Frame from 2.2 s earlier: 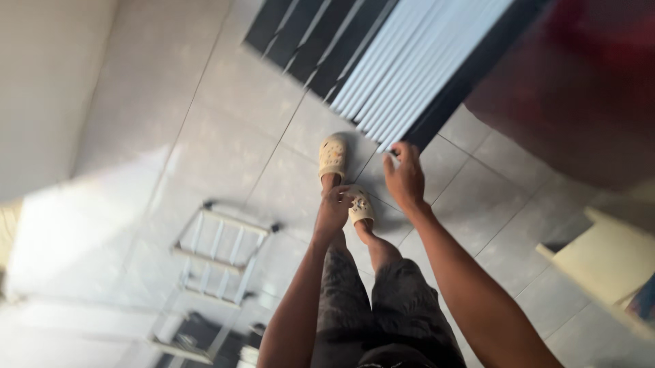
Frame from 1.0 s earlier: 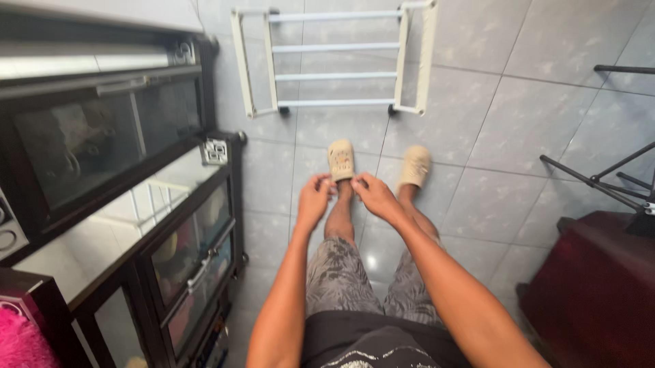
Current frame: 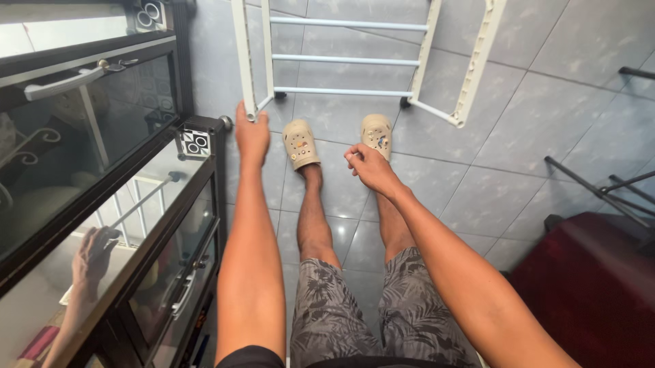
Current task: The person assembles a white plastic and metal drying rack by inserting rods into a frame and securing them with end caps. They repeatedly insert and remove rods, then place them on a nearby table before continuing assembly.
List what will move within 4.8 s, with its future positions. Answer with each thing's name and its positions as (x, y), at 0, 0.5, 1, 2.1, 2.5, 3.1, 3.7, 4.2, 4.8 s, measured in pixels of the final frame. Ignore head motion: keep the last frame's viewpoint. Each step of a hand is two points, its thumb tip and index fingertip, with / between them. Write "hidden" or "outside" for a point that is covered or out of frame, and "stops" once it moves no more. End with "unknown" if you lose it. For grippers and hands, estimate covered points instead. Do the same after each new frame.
white wheeled rack frame: (346, 43) (405, 52) (427, 50) (411, 62) (414, 69) (410, 68) (403, 59) (390, 81) (381, 80)
cream plastic ribbed side bracket: (244, 51) (324, 80) (356, 88) (350, 146) (358, 160) (353, 163) (327, 152) (309, 162) (293, 149)
short white rod: (303, 3) (315, 14) (340, 28) (324, 87) (330, 93) (324, 101) (308, 81) (300, 77) (292, 53)
short white rod: (264, 102) hidden hidden (373, 180) hidden hidden (355, 165) (345, 185) (336, 179)
left hand: (264, 119)/(246, 104) (326, 148)/(323, 132) (312, 136)/(313, 130) (327, 67)/(329, 78) (333, 58)/(337, 61) (329, 50)/(334, 64) (318, 50)/(322, 58) (361, 139)/(363, 146) (367, 128)/(362, 137)
right hand: (347, 156)/(348, 159) (325, 128)/(334, 112) (365, 134)/(368, 117) (338, 83)/(329, 96) (348, 48)/(355, 50) (341, 42)/(345, 46) (371, 96)/(369, 102) (370, 120)/(370, 127) (367, 112)/(370, 116)

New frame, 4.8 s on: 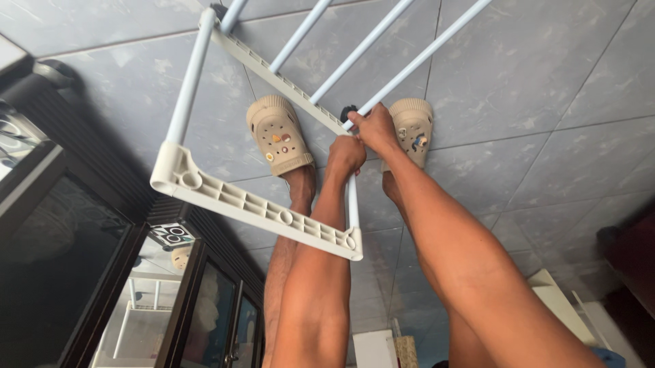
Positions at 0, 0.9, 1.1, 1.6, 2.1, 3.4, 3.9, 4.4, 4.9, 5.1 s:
white wheeled rack frame: (353, 43) (339, 42) (343, 44) (352, 34) (337, 33) outside stops
cream plastic ribbed side bracket: (268, 216) (252, 248) (250, 249) (248, 259) (235, 262) hidden hidden hidden hidden hidden
short white rod: (190, 87) (164, 137) (170, 183) (171, 211) (131, 163) hidden hidden hidden hidden hidden
short white rod: (353, 194) (345, 195) (342, 192) (336, 187) (341, 199) hidden hidden hidden hidden hidden
left hand: (360, 137)/(359, 151) (345, 140)/(352, 149) (343, 139)/(350, 148) (336, 138)/(344, 147) (340, 148)/(340, 159) unknown
right hand: (349, 114)/(358, 114) (339, 115)/(344, 130) (335, 114)/(340, 130) (334, 113)/(338, 130) (331, 109)/(337, 124) outside unknown

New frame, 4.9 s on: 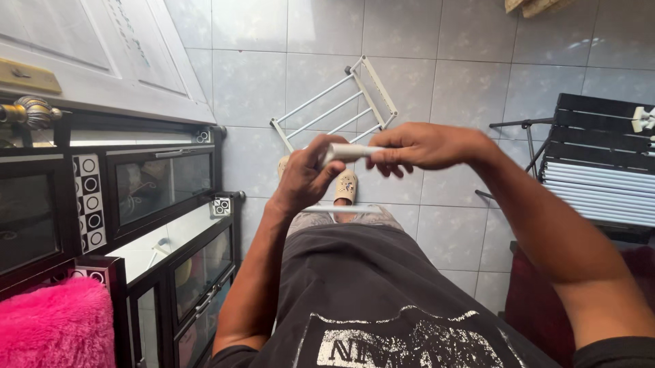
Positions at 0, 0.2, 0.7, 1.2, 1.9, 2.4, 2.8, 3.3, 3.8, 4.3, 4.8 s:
cream plastic ribbed side bracket: (320, 166) (329, 165) (329, 147) (334, 148) (346, 144) (345, 144) (343, 138) (345, 159) (346, 136) (341, 135) (312, 146)
short white rod: (440, 158) (431, 173) (444, 158) (456, 173) (443, 165) (444, 166) (465, 167) (435, 194) (460, 168) (461, 172) (409, 190)
short white rod: (341, 209) (347, 217) (353, 227) (362, 223) (358, 214) (359, 216) (364, 210) (361, 201) (355, 219) (359, 221) (376, 223)
left hand: (349, 165)/(345, 146) (350, 164)/(346, 150) (344, 135)/(344, 132) (349, 136)/(350, 133) (359, 143)/(358, 136) (360, 143)/(359, 137) (358, 139)/(355, 129) (366, 160)/(363, 146) (364, 136)/(362, 128) (347, 128)/(347, 121) (318, 81)/(333, 88)
right hand: (374, 162)/(370, 172) (376, 161)/(372, 183) (367, 151)/(375, 134) (369, 158)/(378, 154) (375, 160)/(376, 167) (374, 156)/(374, 161) (378, 153)/(389, 141) (380, 159)/(378, 175) (374, 144)/(390, 134) (385, 146)/(393, 143) (345, 204)/(349, 186)

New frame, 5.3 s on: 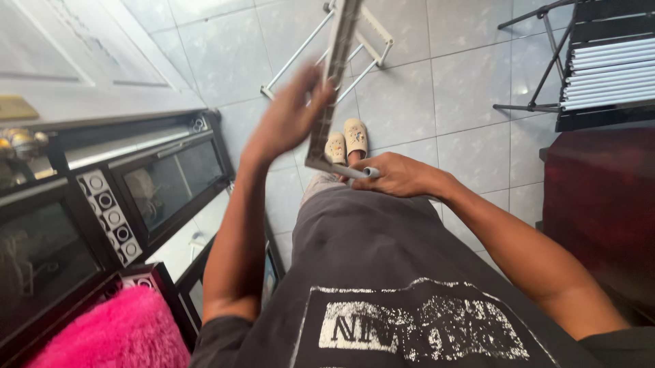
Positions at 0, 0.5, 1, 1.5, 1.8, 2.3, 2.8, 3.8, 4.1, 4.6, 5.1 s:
cream plastic ribbed side bracket: (333, 77) (373, 65) (420, 84) (464, 84) (510, 82) (622, 79) outside outside outside (653, 35) (552, 29)
short white rod: (372, 173) (392, 163) (437, 161) (495, 156) (521, 143) (579, 129) (650, 70) (635, 58) stops
short white rod: (353, 174) (415, 194) (425, 204) (450, 222) (471, 220) (524, 196) (571, 150) (587, 153) (577, 172) (582, 168) (565, 143)
left hand: (337, 82)/(334, 65) (357, 122)/(350, 119) (396, 134)/(386, 130) (428, 135)/(418, 133) (472, 132)/(455, 131) (572, 111)/(547, 108) (630, 74)/(611, 66) (620, 81)/(602, 76) (638, 84)/(619, 79) (616, 88)/(582, 88) (530, 95)/(513, 101)
right hand: (352, 186)/(346, 180) (368, 169)/(362, 184) (434, 149)/(441, 135) (542, 142)/(557, 125) (551, 131)/(555, 117) (597, 126)/(612, 121) outside (648, 46)/(640, 49) (597, 128)/(544, 134) (555, 145)/(562, 141) (521, 144)/(506, 154)

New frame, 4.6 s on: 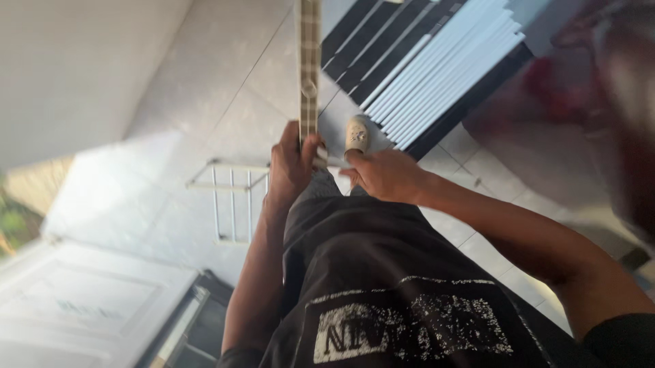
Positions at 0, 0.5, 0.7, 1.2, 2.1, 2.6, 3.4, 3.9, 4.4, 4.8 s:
cream plastic ribbed side bracket: (309, 89) (235, 138) (220, 152) (207, 190) (212, 224) (218, 236) (234, 196) (282, 113) outside outside
short white rod: (384, 176) (333, 180) (318, 178) (305, 170) (289, 199) (271, 179) (306, 167) (324, 108) (412, 42) outside
left hand: (318, 132)/(312, 139) (268, 175)/(272, 180) (260, 182)/(268, 189) (247, 198)/(261, 196) (255, 230)/(264, 227) (252, 227)/(271, 225) (270, 208)/(279, 205) (303, 153)/(305, 160) (367, 49)/(359, 60) outside
right hand: (343, 178)/(356, 166) (314, 197)/(325, 203) (305, 199)/(321, 204) (312, 195)/(319, 184) (298, 222)/(316, 217) (298, 219)/(286, 214) (303, 181)/(290, 179) (322, 80)/(313, 65) (403, 53)/(401, 49) outside

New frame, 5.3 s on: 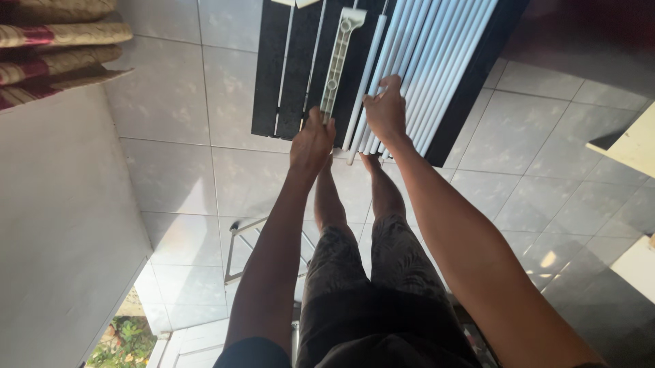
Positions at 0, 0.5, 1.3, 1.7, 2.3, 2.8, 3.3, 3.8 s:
white wheeled rack frame: (251, 250) (251, 250) (251, 250) (251, 250) (251, 250) (251, 250) (251, 250) (345, 304)
cream plastic ribbed side bracket: (333, 82) (341, 71) (336, 77) (403, 66) stops
short white rod: (367, 102) (361, 80) (368, 85) (379, 90) (379, 90) (379, 90) hidden hidden
left hand: (333, 119)/(319, 113) (344, 112)/(326, 109) (338, 117)/(322, 113) (333, 124)/(317, 106) (381, 249)/(375, 242) (417, 312)/(419, 307) (405, 295)/(408, 290) (403, 275)/(405, 270)
right hand: (365, 96)/(381, 84) (357, 82)/(375, 72) (363, 97)/(379, 92) (371, 135)/(381, 129) (387, 242)/(390, 237) (411, 272)/(414, 265) (375, 234)/(360, 221) (362, 237)/(357, 231)

